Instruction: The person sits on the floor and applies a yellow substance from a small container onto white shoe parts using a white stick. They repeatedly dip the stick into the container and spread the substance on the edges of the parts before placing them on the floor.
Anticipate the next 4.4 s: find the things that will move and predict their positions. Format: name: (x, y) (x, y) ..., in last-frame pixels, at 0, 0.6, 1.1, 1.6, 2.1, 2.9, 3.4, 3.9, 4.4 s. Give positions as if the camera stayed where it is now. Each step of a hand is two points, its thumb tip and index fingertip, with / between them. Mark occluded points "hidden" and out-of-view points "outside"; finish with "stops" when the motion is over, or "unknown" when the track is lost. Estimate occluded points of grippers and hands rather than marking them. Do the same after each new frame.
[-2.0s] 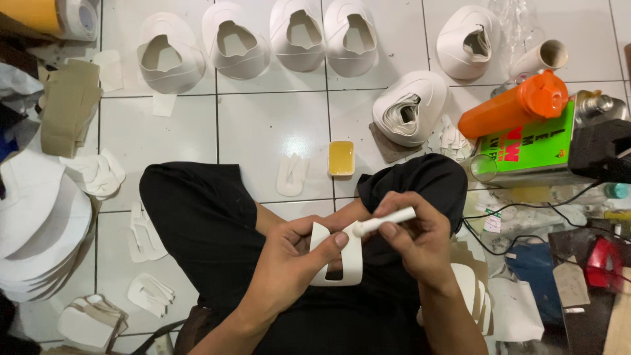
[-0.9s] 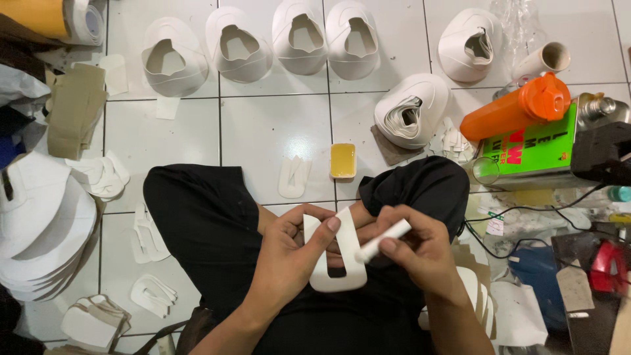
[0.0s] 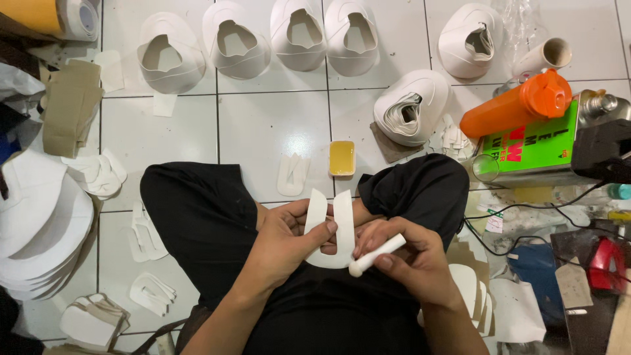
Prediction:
white glue applicator stick: (378, 254) (377, 207) (381, 211) (378, 215) (396, 226) (381, 231) (386, 233) (379, 235) (380, 249)
white U-shaped shoe part: (329, 232) (335, 244) (336, 243) (336, 243) (339, 242) (334, 241) (332, 244) (330, 236) (323, 232)
left hand: (336, 224)/(341, 211) (344, 232)/(344, 226) (344, 231)/(341, 226) (341, 231)/(343, 223) (349, 239)/(346, 212) (341, 227)/(342, 234) (347, 254)/(356, 240) (344, 246)/(355, 232) (337, 239)/(341, 222)
right hand: (377, 260)/(370, 250) (377, 211)/(374, 203) (378, 213)/(375, 208) (375, 218)/(372, 212) (394, 231)/(388, 218) (372, 235)/(368, 229) (379, 238)/(373, 227) (372, 243)/(366, 231) (372, 258)/(370, 249)

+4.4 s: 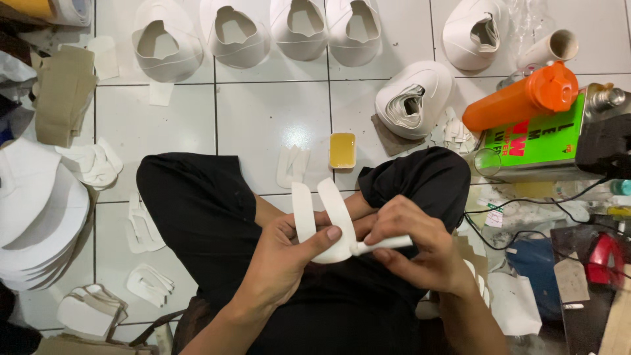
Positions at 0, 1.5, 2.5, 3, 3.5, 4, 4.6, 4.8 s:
white glue applicator stick: (382, 244) (382, 227) (386, 234) (377, 245) (364, 254) (400, 242) (369, 218) (367, 212)
white U-shaped shoe part: (323, 225) (319, 225) (320, 226) (316, 218) (321, 193) (342, 200) (326, 218) (321, 218)
left hand: (337, 232)/(341, 215) (342, 239)/(347, 209) (339, 239)/(344, 212) (334, 231)/(333, 205) (315, 207)/(325, 179) (349, 273)/(369, 234) (324, 225)/(337, 216) (328, 224)/(330, 210)
right hand: (374, 252)/(371, 244) (370, 226)/(372, 218) (375, 235)/(375, 225) (369, 248)/(365, 236) (366, 262)/(353, 251) (403, 248)/(387, 238) (362, 221)/(352, 222) (361, 219)/(352, 212)

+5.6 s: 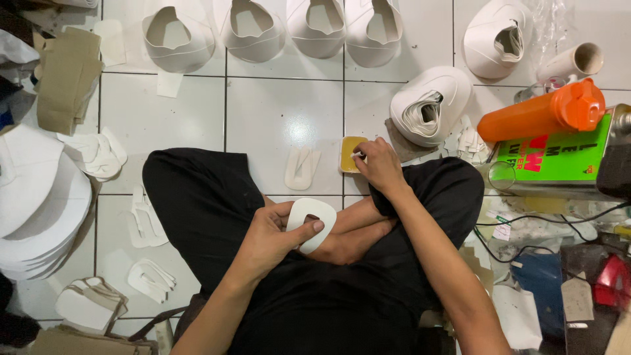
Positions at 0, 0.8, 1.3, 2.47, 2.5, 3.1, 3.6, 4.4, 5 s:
white glue applicator stick: (361, 152) (365, 174) (404, 198) (394, 234) (392, 233) (398, 241) (412, 287) (390, 226) (385, 250)
white U-shaped shoe part: (311, 224) (313, 229) (329, 249) (344, 268) (345, 268) (339, 249) (335, 235) (339, 241) (332, 233)
left hand: (328, 222)/(321, 215) (330, 222)/(324, 218) (340, 245)/(338, 238) (358, 259)/(356, 261) (358, 258)/(358, 260) (347, 234)/(341, 223) (341, 219)/(337, 215) (353, 250)/(352, 227) (345, 237)/(347, 222)
right hand: (355, 159)/(356, 154) (358, 172)/(367, 174) (406, 201)/(405, 187) (392, 243)/(384, 233) (392, 240)/(384, 230) (392, 249)/(387, 238) (412, 298)/(400, 287) (385, 229)/(386, 220) (373, 259)/(375, 245)

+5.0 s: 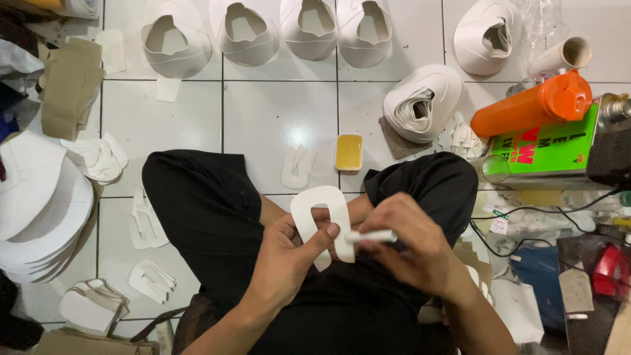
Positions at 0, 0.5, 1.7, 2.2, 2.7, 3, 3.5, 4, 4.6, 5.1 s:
white glue applicator stick: (372, 237) (370, 241) (382, 255) (385, 231) (385, 210) (411, 161) (386, 166) (382, 157) (353, 154) (357, 163)
white U-shaped shoe part: (322, 225) (321, 221) (317, 212) (330, 231) (337, 252) (268, 154) (180, 114) stops
left hand: (335, 227)/(338, 214) (332, 219)/(329, 206) (328, 212)/(327, 198) (344, 235)/(346, 216) (347, 260)/(343, 242) (276, 157)/(270, 145) (187, 116)/(180, 107) (188, 119)/(161, 109) (297, 176)/(281, 166) (288, 170)/(280, 168)
right hand: (360, 246)/(362, 232) (359, 248)/(362, 236) (368, 259)/(373, 242) (378, 237)/(376, 223) (380, 214)/(380, 206) (410, 159)/(410, 157) (385, 164)/(385, 164) (379, 155)/(381, 155) (349, 156)/(350, 151) (352, 166)/(356, 161)

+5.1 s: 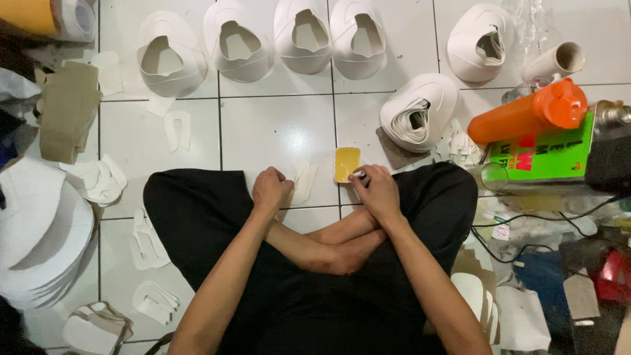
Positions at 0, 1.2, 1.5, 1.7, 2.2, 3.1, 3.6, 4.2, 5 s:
white glue applicator stick: (357, 175) (365, 171) (358, 176) (362, 172) (370, 155) (407, 241) (407, 251) (409, 252) (444, 247)
white U-shaped shoe part: (298, 183) (278, 189) (290, 197) (305, 208) (330, 227) (360, 272) (367, 279) (375, 290) (370, 283)
left hand: (288, 183)/(280, 181) (275, 196)/(271, 171) (285, 183)/(286, 185) (308, 190)/(299, 192) (325, 206)/(317, 196) (361, 245)/(367, 241) (366, 255)/(364, 258) (369, 254)/(372, 251) (361, 243)/(364, 241)
right hand: (352, 178)/(356, 173) (355, 170)/(363, 176) (351, 175)/(360, 181) (357, 169)/(364, 176) (367, 152)/(369, 157) (407, 243)/(403, 234) (405, 254)/(398, 245) (409, 255)/(397, 245) (451, 254)/(434, 238)

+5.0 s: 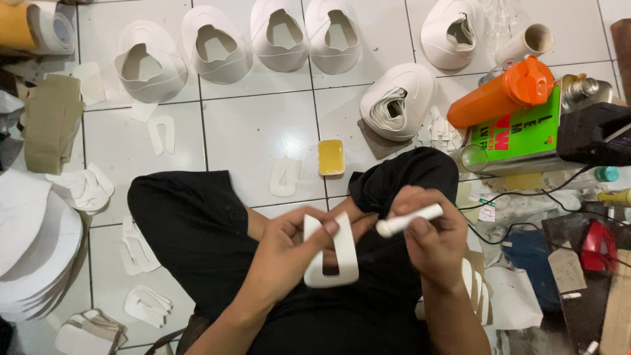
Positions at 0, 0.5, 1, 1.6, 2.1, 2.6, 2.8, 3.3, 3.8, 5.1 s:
white glue applicator stick: (409, 219) (358, 265) (384, 232) (375, 226) (382, 216) (364, 218) (366, 227) (366, 229) (363, 223) (355, 238)
white U-shaped shoe part: (330, 251) (331, 219) (317, 236) (310, 237) (322, 239) (322, 239) (321, 237) (318, 238) (320, 245) (294, 233)
left hand: (335, 225)/(338, 224) (322, 202)/(331, 194) (325, 234)/(323, 229) (319, 234)/(318, 238) (331, 236)/(333, 225) (332, 235)/(334, 222) (329, 232)/(333, 220) (326, 229)/(329, 217) (336, 255)/(337, 249) (314, 238)/(312, 217)
right hand: (414, 223)/(401, 212) (357, 267)/(349, 262) (385, 235)/(378, 225) (373, 232)/(372, 221) (384, 224)/(376, 212) (362, 225)/(360, 212) (359, 234)/(359, 223) (361, 239)/(358, 228) (357, 230)/(355, 222) (348, 246)/(349, 236)

